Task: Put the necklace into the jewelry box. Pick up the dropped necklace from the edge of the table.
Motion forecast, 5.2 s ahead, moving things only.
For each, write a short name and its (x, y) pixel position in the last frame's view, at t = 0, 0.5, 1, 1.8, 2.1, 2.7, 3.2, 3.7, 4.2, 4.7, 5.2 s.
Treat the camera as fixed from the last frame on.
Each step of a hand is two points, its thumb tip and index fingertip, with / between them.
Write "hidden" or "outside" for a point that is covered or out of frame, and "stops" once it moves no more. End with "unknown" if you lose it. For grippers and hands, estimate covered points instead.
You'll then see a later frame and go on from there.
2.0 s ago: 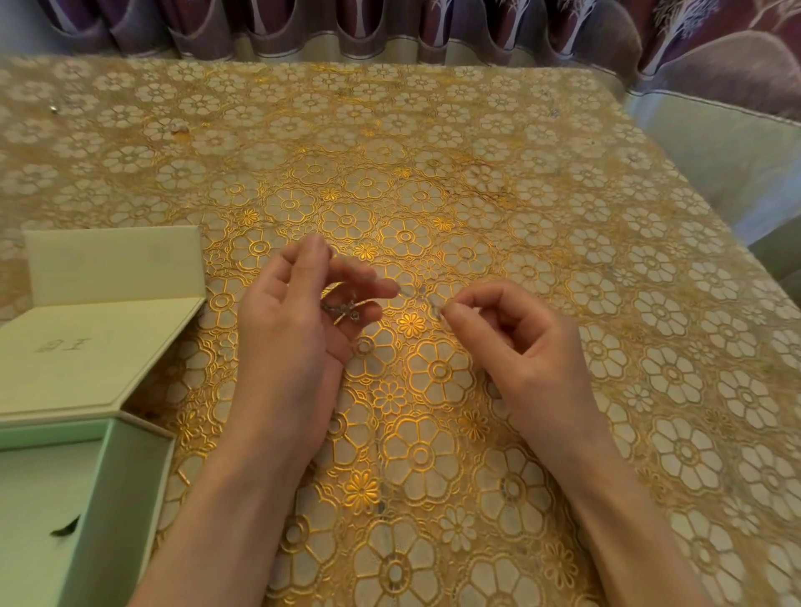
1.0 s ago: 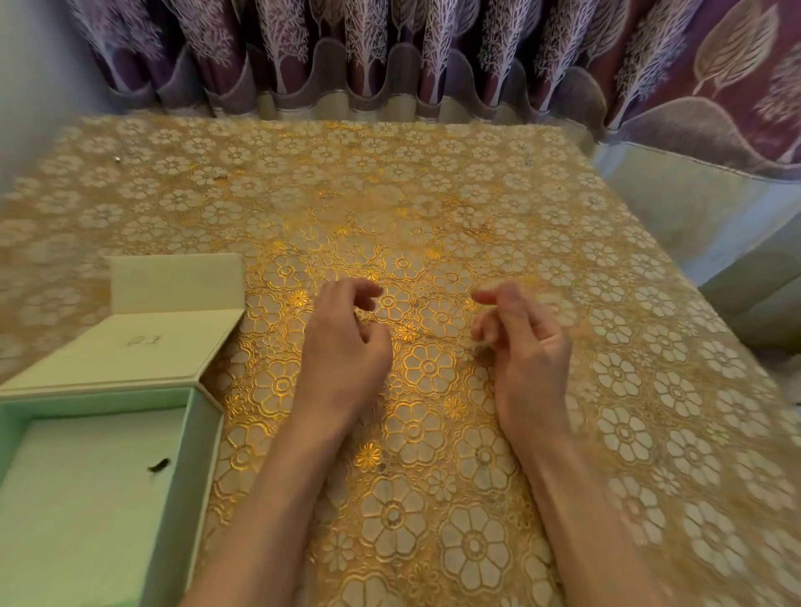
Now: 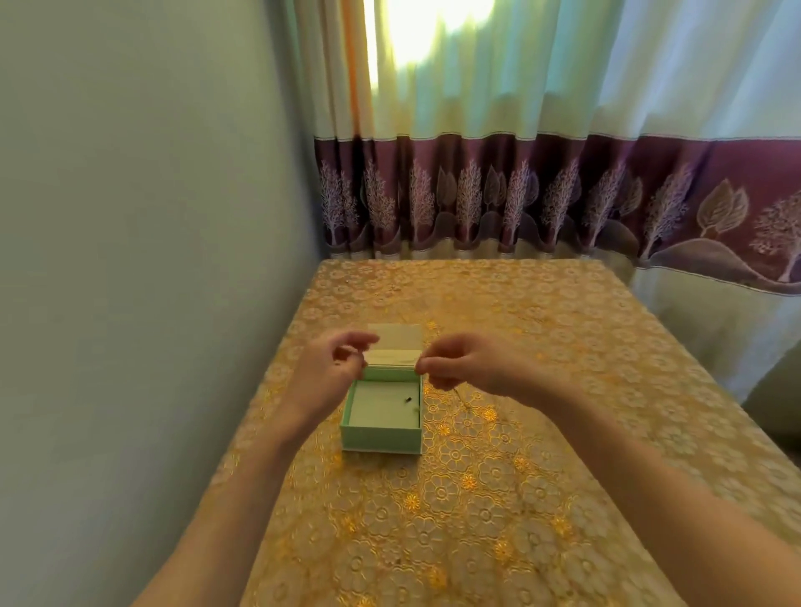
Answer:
silver chain necklace with heart pendant: (407, 364) (373, 370) (390, 381) (380, 391) stops
left hand: (361, 353)/(382, 336) (367, 378)/(383, 375) (379, 365)/(382, 365) (470, 447)/(481, 432) (546, 424)/(554, 414) (743, 415)/(749, 419) outside outside outside (750, 231)/(747, 223) (589, 260)/(567, 268)
right hand: (418, 363)/(412, 369) (374, 338)/(373, 344) (403, 373)/(403, 372) (519, 439)/(508, 432) (594, 405)/(580, 405) outside outside outside outside (733, 196)/(731, 202) (607, 253)/(612, 253)

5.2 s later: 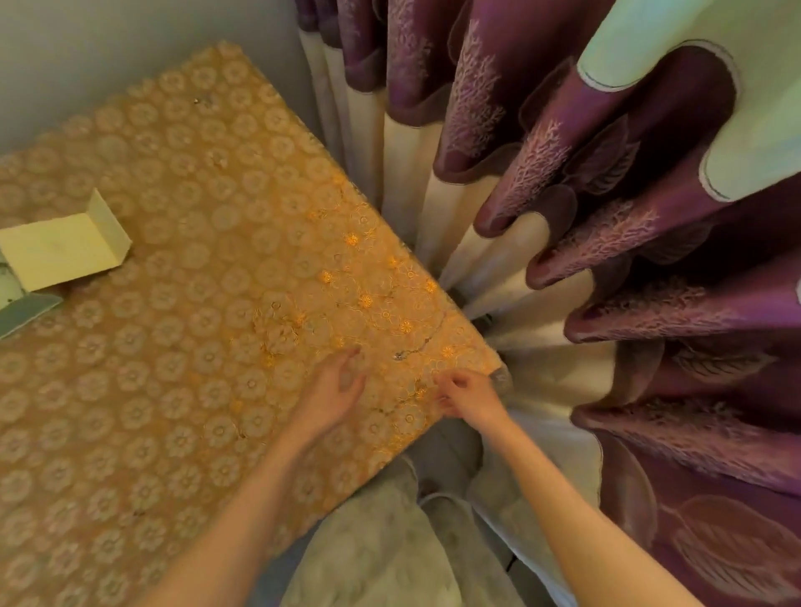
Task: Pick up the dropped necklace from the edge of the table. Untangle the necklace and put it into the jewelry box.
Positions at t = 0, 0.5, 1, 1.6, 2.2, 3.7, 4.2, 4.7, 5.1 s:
thin silver necklace with small pendant: (421, 345) (401, 357) (412, 357) (445, 381) outside outside outside outside outside
left hand: (367, 367)/(360, 340) (358, 386)/(342, 315) (356, 378)/(342, 314) (447, 439)/(472, 420) outside outside outside outside outside
right hand: (438, 379)/(430, 388) (401, 349)/(396, 367) (408, 357)/(406, 360) (444, 369)/(439, 371) outside outside outside outside outside

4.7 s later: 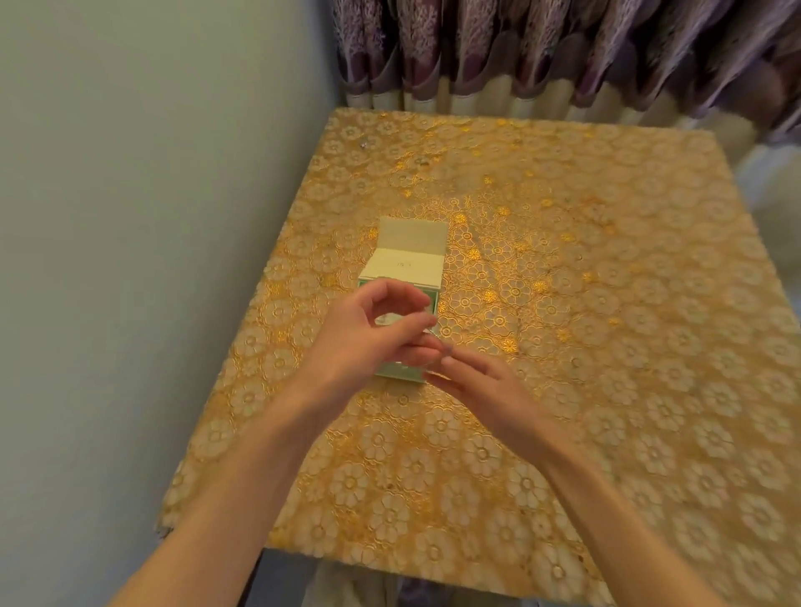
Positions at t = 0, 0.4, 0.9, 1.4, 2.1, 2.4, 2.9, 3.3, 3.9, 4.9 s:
thin silver necklace with small pendant: (438, 343) (448, 529) (519, 483) (549, 362) (554, 299) (554, 300) (555, 305) (555, 306) (554, 302) (548, 308)
left hand: (436, 318)/(432, 305) (409, 438)/(406, 426) (482, 456)/(499, 456) (546, 345)/(555, 340) (549, 293)/(554, 292) (550, 295)/(554, 294) (551, 295)/(556, 292) (552, 300)/(553, 298) (552, 296)/(555, 296) (547, 298)/(547, 297)
right hand: (434, 358)/(411, 347) (444, 498)/(417, 505) (543, 491)/(535, 493) (554, 351)/(551, 360) (552, 295)/(557, 300) (554, 296)/(559, 301) (558, 304)/(557, 307) (557, 304)/(556, 307) (555, 303)/(555, 307) (550, 306)/(551, 306)

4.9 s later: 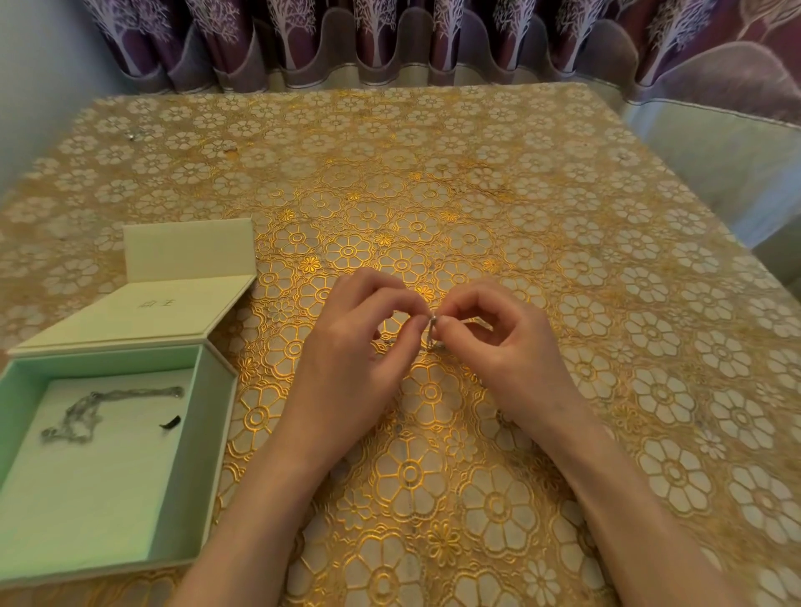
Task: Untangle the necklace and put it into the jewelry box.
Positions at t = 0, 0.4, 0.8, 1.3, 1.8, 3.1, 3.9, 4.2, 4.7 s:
thin silver necklace with small pendant: (432, 329) (433, 331) (434, 326) (436, 323) (435, 323) (436, 331) (416, 322) (419, 334) (423, 324)
left hand: (426, 311)/(428, 309) (421, 312)/(422, 312) (428, 306)/(434, 301) (424, 306)/(429, 302) (426, 306)/(429, 300) (431, 297)/(430, 285) (387, 283)/(373, 259) (414, 290)/(410, 261) (407, 283)/(403, 253)
right hand: (434, 324)/(435, 325) (445, 324)/(448, 327) (435, 319)/(432, 326) (441, 320)/(436, 323) (440, 318)/(439, 321) (449, 314)/(444, 317) (453, 315)/(449, 323) (455, 316)/(460, 316) (483, 301)/(485, 303)

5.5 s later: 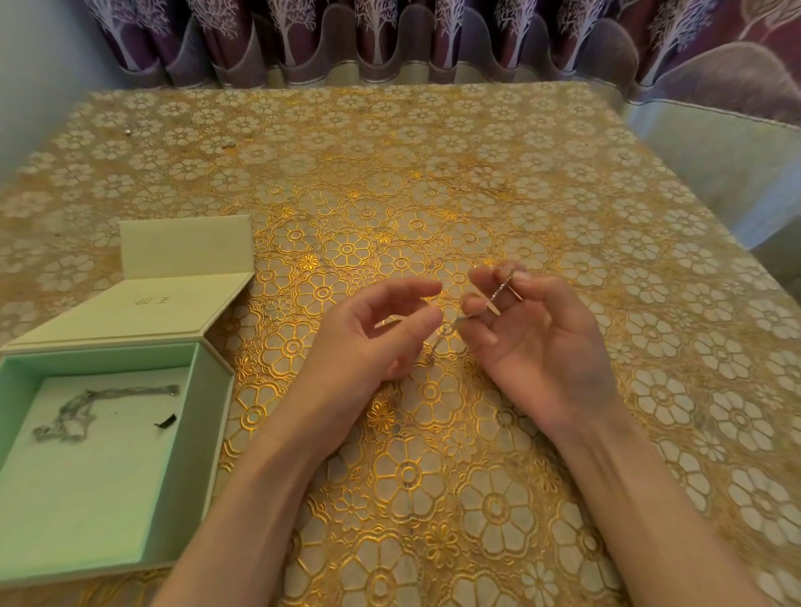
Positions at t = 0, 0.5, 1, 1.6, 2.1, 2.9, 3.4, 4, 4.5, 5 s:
thin silver necklace with small pendant: (466, 315) (456, 333) (446, 307) (436, 316) (413, 307) (459, 251) hidden hidden outside (70, 471)
left hand: (453, 318)/(450, 290) (434, 304)/(445, 287) (348, 259)/(352, 243) (357, 277)/(376, 272) (370, 282)/(375, 259) (460, 302)/(426, 229) (321, 319)/(389, 359) unknown
right hand: (504, 279)/(506, 279) (536, 273)/(530, 274) (569, 261)/(560, 270) (507, 270)/(499, 279) (439, 322)/(436, 310) (450, 202)/(455, 204) unknown

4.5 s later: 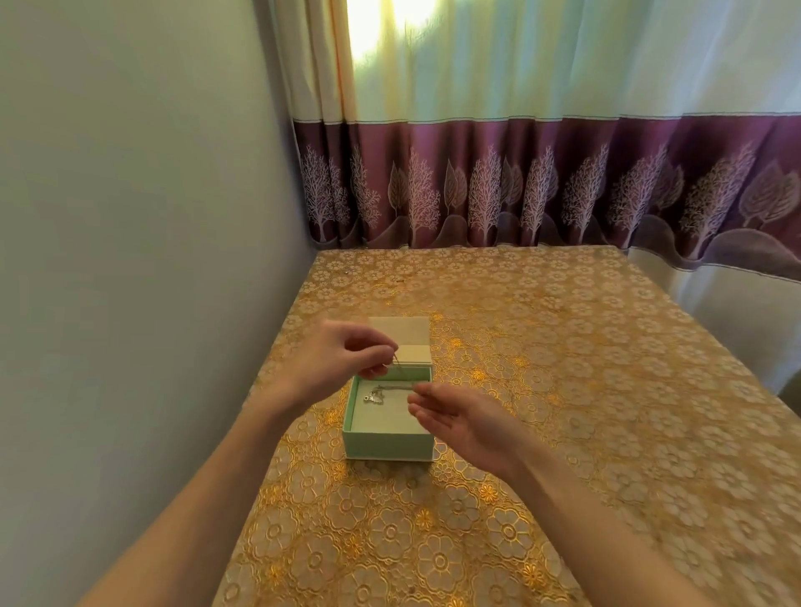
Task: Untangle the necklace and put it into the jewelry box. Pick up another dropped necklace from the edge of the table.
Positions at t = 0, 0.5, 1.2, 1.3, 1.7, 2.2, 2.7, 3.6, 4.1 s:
thin silver necklace with small pendant: (400, 370) (389, 411) (398, 412) stops
left hand: (392, 350)/(400, 347) (369, 391)/(364, 388) (400, 422)/(401, 388) (417, 453)/(421, 412) (490, 516)/(504, 491) (611, 417)/(612, 407) outside outside outside
right hand: (426, 390)/(409, 390) (412, 396)/(404, 395) (463, 428)/(457, 420) (488, 459)/(481, 441) (579, 492)/(563, 475) (686, 385)/(666, 386) outside outside outside

